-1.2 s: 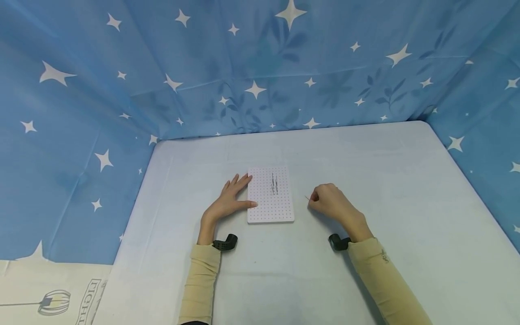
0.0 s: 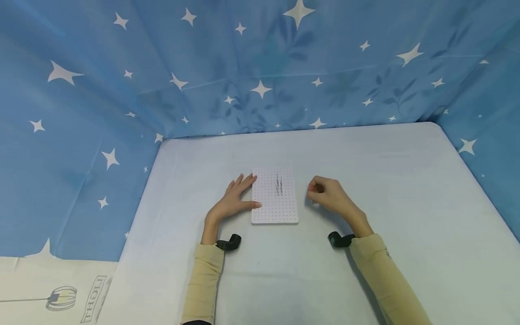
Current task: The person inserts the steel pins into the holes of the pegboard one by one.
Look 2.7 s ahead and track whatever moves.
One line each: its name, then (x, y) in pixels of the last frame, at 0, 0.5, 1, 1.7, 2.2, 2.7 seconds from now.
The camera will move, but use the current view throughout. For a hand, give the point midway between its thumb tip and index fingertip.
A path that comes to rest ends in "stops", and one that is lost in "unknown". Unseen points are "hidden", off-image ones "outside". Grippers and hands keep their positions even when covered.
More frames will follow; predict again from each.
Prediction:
steel pin: (307, 190) (300, 188) (296, 184) (290, 180) (285, 178) (282, 178)
right hand: (314, 194) (306, 190) (302, 184) (296, 177) (291, 174) (288, 175)

